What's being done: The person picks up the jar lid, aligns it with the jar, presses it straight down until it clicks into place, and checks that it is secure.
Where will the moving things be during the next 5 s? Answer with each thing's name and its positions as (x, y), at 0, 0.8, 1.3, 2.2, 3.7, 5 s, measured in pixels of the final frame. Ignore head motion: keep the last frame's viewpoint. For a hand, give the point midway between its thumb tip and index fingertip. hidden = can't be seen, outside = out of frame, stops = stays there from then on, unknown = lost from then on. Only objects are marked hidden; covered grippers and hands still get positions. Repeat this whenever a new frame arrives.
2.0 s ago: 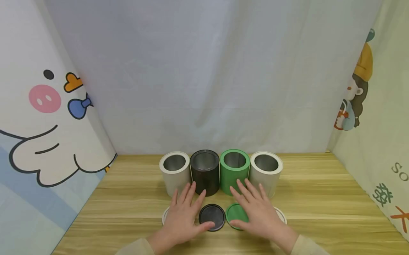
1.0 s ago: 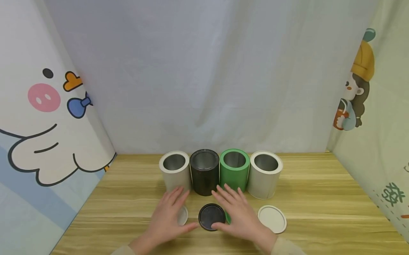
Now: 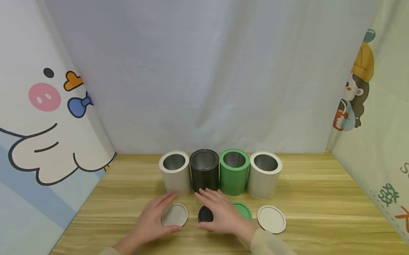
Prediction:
white round lid: (174, 216) (174, 216) (174, 216) (175, 216) (177, 214) (178, 204)
left hand: (178, 205) (171, 207) (170, 208) (170, 210) (172, 210) (171, 199)
right hand: (195, 204) (188, 205) (183, 208) (181, 210) (182, 209) (183, 198)

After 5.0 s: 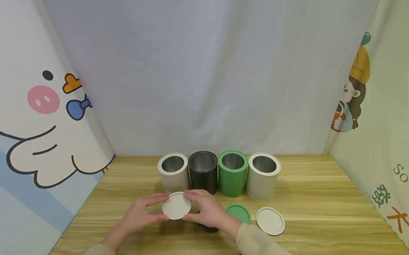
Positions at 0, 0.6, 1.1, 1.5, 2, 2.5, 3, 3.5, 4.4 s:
white round lid: (176, 205) (177, 196) (177, 187) (176, 179) (174, 171) (173, 167) (171, 163) stops
left hand: (170, 201) (170, 194) (169, 186) (168, 179) (167, 171) (166, 167) (165, 162) stops
right hand: (182, 200) (183, 192) (183, 183) (183, 175) (183, 168) (181, 164) stops

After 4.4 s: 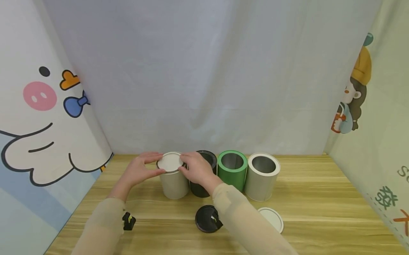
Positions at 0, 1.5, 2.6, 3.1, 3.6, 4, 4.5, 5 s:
left hand: (165, 161) (165, 161) (165, 161) (166, 161) (165, 160) (164, 168) (164, 173) (164, 173)
right hand: (178, 161) (176, 162) (177, 165) (177, 164) (176, 163) (175, 170) stops

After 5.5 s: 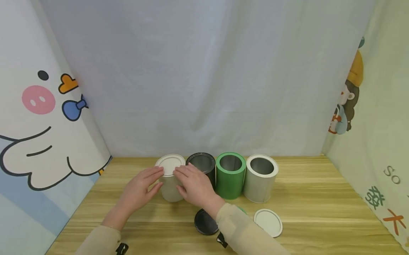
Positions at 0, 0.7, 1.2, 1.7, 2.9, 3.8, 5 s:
left hand: (163, 175) (167, 176) (174, 182) (191, 197) (200, 211) (200, 215) (201, 217)
right hand: (175, 175) (180, 179) (191, 186) (203, 193) (214, 208) (211, 215) (211, 216)

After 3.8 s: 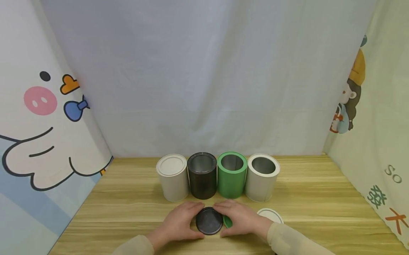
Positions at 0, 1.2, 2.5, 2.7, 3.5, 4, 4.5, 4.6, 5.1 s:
black round lid: (209, 221) (210, 223) (211, 211) (211, 207) (209, 193) (209, 187) (208, 175) (207, 173) (205, 166)
left hand: (202, 214) (203, 216) (201, 205) (200, 202) (198, 190) (198, 183) (196, 173) (196, 171) (195, 165)
right hand: (213, 215) (213, 216) (214, 204) (214, 202) (214, 189) (214, 182) (213, 172) (213, 170) (212, 162)

